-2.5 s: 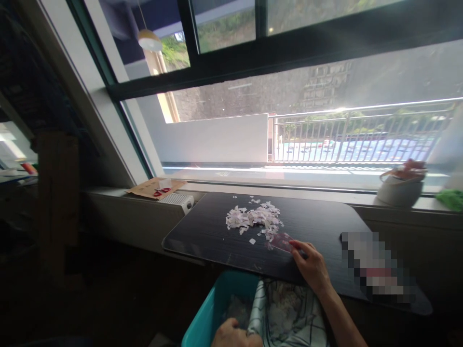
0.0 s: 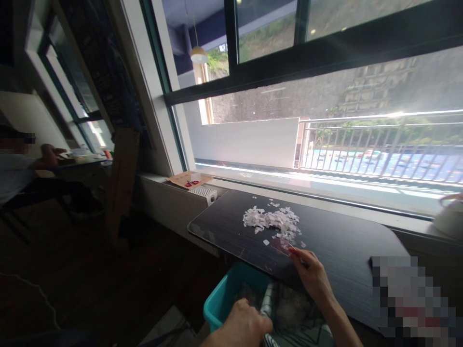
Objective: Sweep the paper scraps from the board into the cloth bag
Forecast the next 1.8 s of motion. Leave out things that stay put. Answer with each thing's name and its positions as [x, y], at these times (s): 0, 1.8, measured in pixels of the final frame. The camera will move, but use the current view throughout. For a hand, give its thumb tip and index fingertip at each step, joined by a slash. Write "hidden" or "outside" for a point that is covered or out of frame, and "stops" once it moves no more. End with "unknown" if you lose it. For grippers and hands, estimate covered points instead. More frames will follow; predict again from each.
pink transparent protractor: [282, 246] [292, 243]
right hand: [292, 255]/[288, 250] [300, 250]/[295, 245]

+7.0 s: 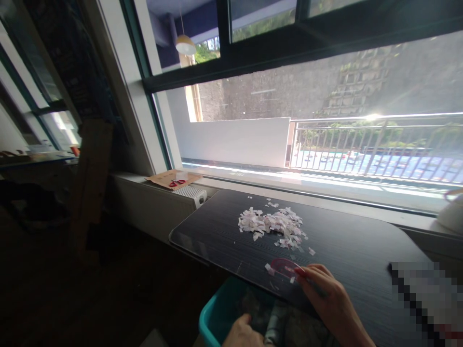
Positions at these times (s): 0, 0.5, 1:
pink transparent protractor: [285, 268] [283, 269] [276, 284]
right hand: [300, 276]/[294, 274] [296, 278]/[290, 276] [291, 286]/[286, 292]

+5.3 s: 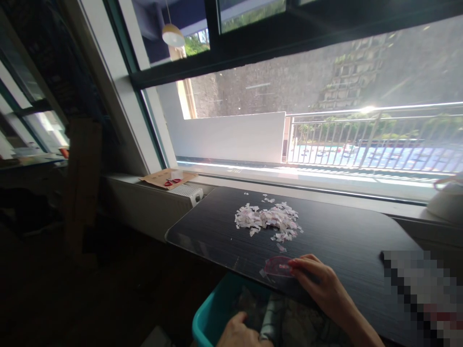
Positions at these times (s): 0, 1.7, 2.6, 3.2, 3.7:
pink transparent protractor: [280, 266] [286, 254] [293, 247] [280, 255] [276, 273]
right hand: [294, 267]/[288, 265] [301, 260]/[296, 255] [303, 257]/[299, 251] [293, 259]/[287, 257] [290, 275]/[285, 274]

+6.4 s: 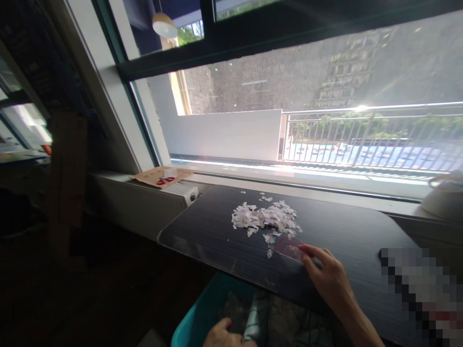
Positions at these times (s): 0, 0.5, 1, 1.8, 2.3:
pink transparent protractor: [289, 248] [296, 250] [289, 251] [286, 250] [271, 269]
right hand: [303, 253]/[298, 249] [307, 251]/[301, 246] [301, 253]/[295, 250] [298, 256]/[293, 252] [288, 269]/[281, 267]

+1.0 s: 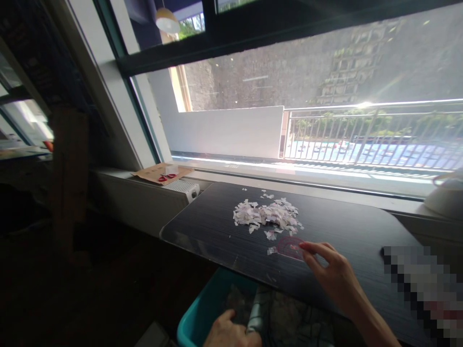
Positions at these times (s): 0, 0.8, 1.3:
pink transparent protractor: [291, 248] [288, 247] [273, 266]
right hand: [303, 251]/[296, 247] [299, 254]/[294, 249] [289, 266]/[282, 263]

